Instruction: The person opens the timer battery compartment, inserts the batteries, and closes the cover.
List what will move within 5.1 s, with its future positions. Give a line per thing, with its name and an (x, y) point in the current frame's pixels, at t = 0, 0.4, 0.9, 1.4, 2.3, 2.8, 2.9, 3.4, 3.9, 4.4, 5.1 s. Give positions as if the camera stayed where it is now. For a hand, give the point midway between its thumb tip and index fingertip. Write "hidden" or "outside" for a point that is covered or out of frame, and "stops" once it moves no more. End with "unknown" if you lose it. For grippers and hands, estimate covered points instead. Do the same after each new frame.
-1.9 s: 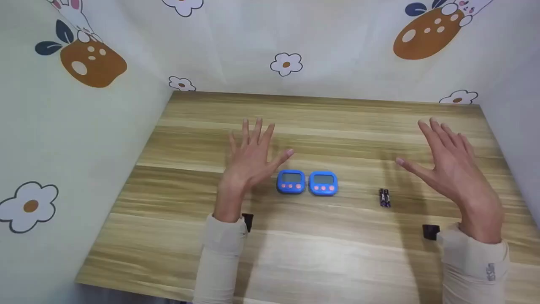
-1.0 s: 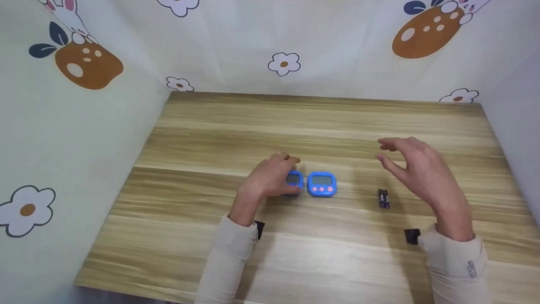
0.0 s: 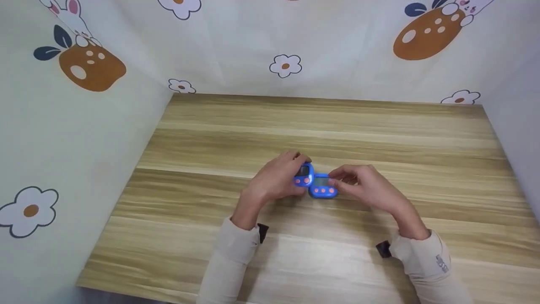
blue digital timer: (303, 175) (312, 173) (322, 174) (332, 174) (341, 170) (341, 167) stops
left hand: (305, 179) (315, 175) (325, 175) (329, 178) (330, 176) (330, 172) (331, 172) (333, 165) stops
right hand: (326, 183) (323, 180) (325, 179) (338, 179) (349, 175) (349, 172) (347, 171) (342, 162) (342, 169) (344, 169) (346, 168)

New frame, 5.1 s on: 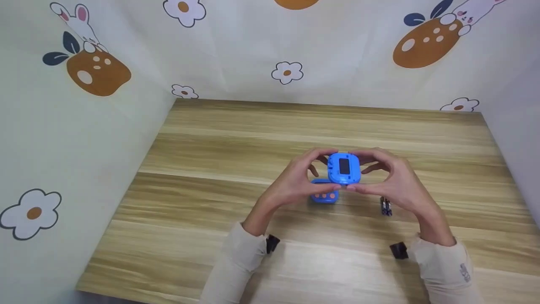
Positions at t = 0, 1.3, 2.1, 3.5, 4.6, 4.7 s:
blue battery cover: (356, 169) (355, 167) (356, 167) (376, 187) (358, 193) (358, 193)
right hand: (347, 173) (351, 168) (351, 163) (365, 191) (363, 181) (368, 186)

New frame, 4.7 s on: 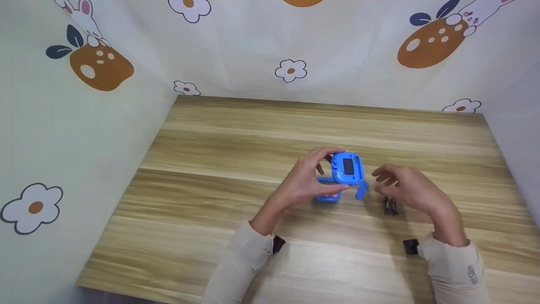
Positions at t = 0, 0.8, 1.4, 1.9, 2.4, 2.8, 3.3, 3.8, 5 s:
black AAA battery: (387, 205) (387, 203) (373, 176) (369, 174) (364, 173) (363, 171) (361, 169) (359, 168) (360, 164)
right hand: (370, 185) (382, 208) (370, 182) (366, 180) (362, 178) (362, 175) (361, 173) (356, 172) (360, 189)

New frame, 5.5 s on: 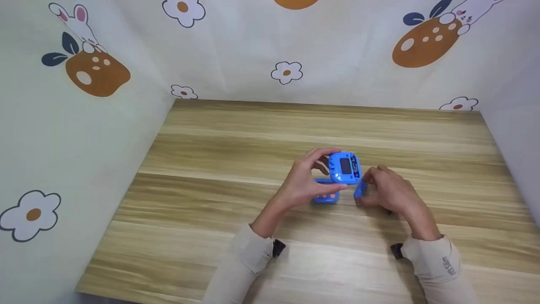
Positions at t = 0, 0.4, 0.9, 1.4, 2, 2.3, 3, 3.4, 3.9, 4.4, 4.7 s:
blue battery cover: (360, 190) (362, 174) (363, 167) (366, 164) (358, 171) (358, 169) (360, 171) (363, 173) (363, 169) (362, 172) (358, 171)
right hand: (357, 193) (356, 180) (361, 171) (364, 167) (360, 175) (357, 176) (360, 176) (362, 179) (363, 165) (361, 174) (360, 170)

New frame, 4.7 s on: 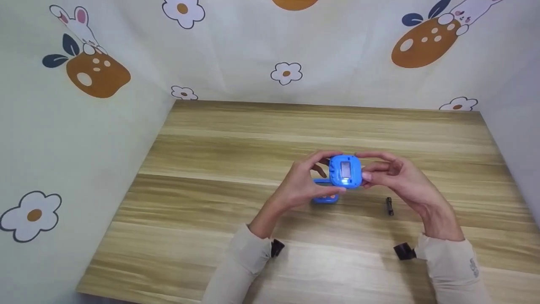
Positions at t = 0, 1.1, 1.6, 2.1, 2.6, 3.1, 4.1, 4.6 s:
right hand: (359, 170) (361, 173) (361, 170) (361, 170) (357, 169) (342, 178) (347, 173) (355, 172)

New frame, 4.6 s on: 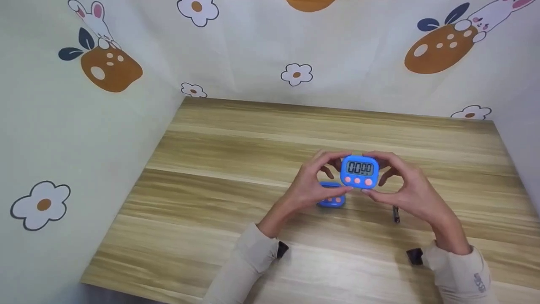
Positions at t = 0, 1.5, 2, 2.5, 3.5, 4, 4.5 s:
blue digital timer: (359, 172) (302, 183) (294, 189) (292, 190) hidden hidden hidden
left hand: (347, 174) (295, 185) (288, 193) (287, 194) (323, 194) (322, 199) (326, 193)
right hand: (362, 177) (306, 188) (298, 194) (296, 195) (336, 196) (333, 200) (338, 195)

